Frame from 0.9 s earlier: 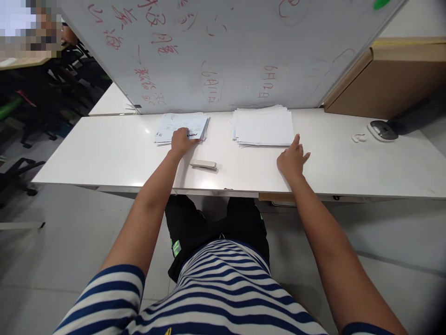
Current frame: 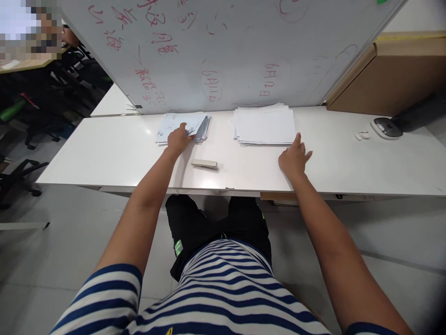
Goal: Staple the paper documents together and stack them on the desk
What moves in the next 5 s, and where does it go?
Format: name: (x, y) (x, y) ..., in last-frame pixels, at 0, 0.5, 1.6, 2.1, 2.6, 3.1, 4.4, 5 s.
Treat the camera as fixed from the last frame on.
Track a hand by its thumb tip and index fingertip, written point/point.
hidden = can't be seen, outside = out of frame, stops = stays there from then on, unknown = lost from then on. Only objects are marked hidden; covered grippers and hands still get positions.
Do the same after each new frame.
pale blue sheets with printed table: (183, 126) (183, 125) (223, 157) (247, 185) (244, 184) (260, 199) (228, 170) (229, 171)
left hand: (194, 136)/(187, 126) (199, 138)/(192, 134) (213, 175)/(213, 163) (242, 217)/(252, 207) (242, 213)/(245, 209) (232, 210)/(231, 199) (213, 175)/(213, 166) (212, 173)/(212, 166)
right hand: (287, 152)/(298, 134) (287, 152)/(298, 134) (271, 179)/(266, 158) (269, 204)/(262, 203) (277, 202)/(260, 198) (273, 211)/(274, 204) (240, 178)/(241, 168) (238, 178)/(240, 169)

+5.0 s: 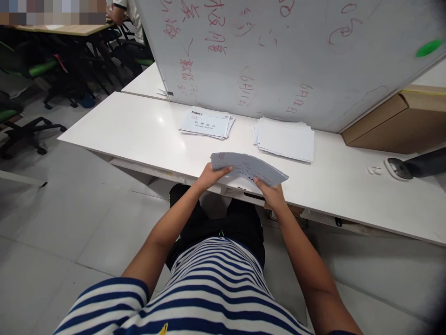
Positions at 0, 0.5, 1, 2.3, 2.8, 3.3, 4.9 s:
beige stapler: (218, 158) (218, 158) (227, 164) stops
pale blue sheets with printed table: (248, 170) (254, 176) (254, 197) (250, 192) (248, 191) (247, 192) (266, 206)
left hand: (232, 168)/(231, 163) (237, 174)/(236, 170) (237, 148)/(238, 145) (238, 152)/(237, 149) (240, 151)/(237, 149) (238, 151)/(238, 150) (239, 150)/(237, 146)
right hand: (255, 179)/(257, 172) (262, 189)/(263, 183) (261, 206)/(261, 198) (257, 200)/(257, 193) (256, 198)/(256, 191) (255, 198)/(255, 190) (276, 216)/(273, 206)

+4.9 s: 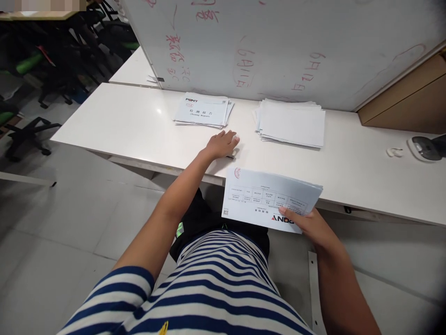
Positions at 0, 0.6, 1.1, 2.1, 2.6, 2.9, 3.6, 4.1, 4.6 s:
pale blue sheets with printed table: (270, 199) (267, 196) (277, 170) (294, 124) stops
pale blue Testing Report cover sheets: (202, 110) (202, 110) (202, 110) (202, 110) (202, 110) (202, 109) (222, 113) (261, 185) (268, 197)
left hand: (239, 139)/(237, 135) (238, 139)/(236, 135) (238, 139)/(236, 135) (231, 128)/(228, 130) (223, 126)/(216, 122) (222, 125)/(215, 120) (219, 121)/(217, 127) (272, 217)/(263, 217) (227, 189)/(228, 187)

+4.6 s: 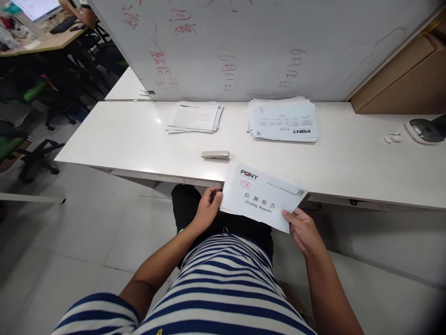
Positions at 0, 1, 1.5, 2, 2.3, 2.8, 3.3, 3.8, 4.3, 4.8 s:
pale blue Testing Report cover sheets: (261, 197) (257, 197) (256, 198) (258, 199) (248, 178) (241, 165) (274, 181) (252, 182) stops
left hand: (220, 193)/(222, 191) (225, 194)/(218, 199) (231, 199)/(231, 197) (234, 203)/(235, 195) (227, 181)/(227, 171) (225, 166)/(226, 163) (217, 158)/(218, 151) (230, 142)/(230, 138) (231, 146)/(232, 142) (231, 146)/(232, 143)
right hand: (282, 209)/(280, 203) (285, 204)/(281, 204) (277, 205)/(276, 200) (269, 207)/(270, 196) (263, 187)/(262, 182) (253, 170)/(253, 166) (286, 191)/(289, 186) (263, 187)/(264, 183) stops

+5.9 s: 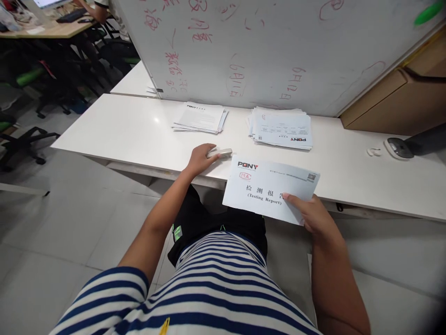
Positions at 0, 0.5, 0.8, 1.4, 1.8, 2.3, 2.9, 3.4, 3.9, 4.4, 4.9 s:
pale blue Testing Report cover sheets: (270, 189) (266, 187) (265, 185) (280, 128) stops
white sheets with dense text: (200, 117) (200, 117) (200, 117) (200, 117) (200, 117) (200, 117) (200, 117) (200, 115) (201, 116) (204, 115) (241, 139)
left hand: (220, 154)/(218, 146) (219, 159)/(218, 153) (219, 159)/(218, 153) (217, 158)/(216, 153) (217, 159)/(216, 153) (217, 158)/(216, 152) (217, 153)/(215, 148) (215, 134)/(215, 127) (214, 131)/(213, 131) (195, 114)/(193, 120) (233, 148)/(226, 153)
right hand: (281, 194)/(282, 188) (278, 192)/(280, 187) (277, 189)/(279, 185) (298, 130)/(301, 132) (292, 134)/(310, 118) (274, 150)/(271, 147) (271, 148)/(270, 139) (289, 147)/(295, 136) (286, 148)/(293, 135) (286, 148)/(293, 136) (270, 157)/(264, 147)

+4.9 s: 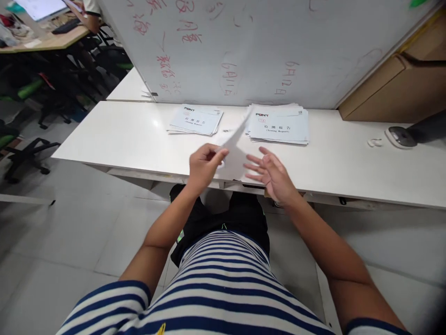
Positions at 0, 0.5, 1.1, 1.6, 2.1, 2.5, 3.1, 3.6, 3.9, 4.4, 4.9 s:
beige stapler: (211, 155) (211, 155) (211, 155) (211, 155) (211, 155) (211, 155) (211, 155) (211, 155) (211, 155) (221, 153) (221, 155)
white sheets with dense text: (235, 140) (248, 168) (250, 173) (252, 180) (259, 180) (260, 167) (247, 160) (246, 163) (247, 165) (265, 182) (247, 185)
left hand: (226, 149)/(220, 155) (248, 171)/(237, 175) (266, 205)/(254, 202) (259, 206)/(253, 199) (219, 171)/(214, 163) (233, 166)/(231, 160) (231, 160)/(230, 152) (232, 160)/(233, 155) (233, 160)/(234, 158) (224, 148)/(225, 144) (229, 143)/(231, 144)
right hand: (264, 156)/(259, 147) (260, 178)/(256, 174) (266, 190)/(262, 188) (268, 191)/(268, 186) (277, 190)/(276, 186) (273, 177)/(276, 169) (260, 166)/(260, 159) (258, 169)/(256, 167) (260, 172)/(258, 173) (274, 189)/(276, 184) (257, 193)/(257, 188)

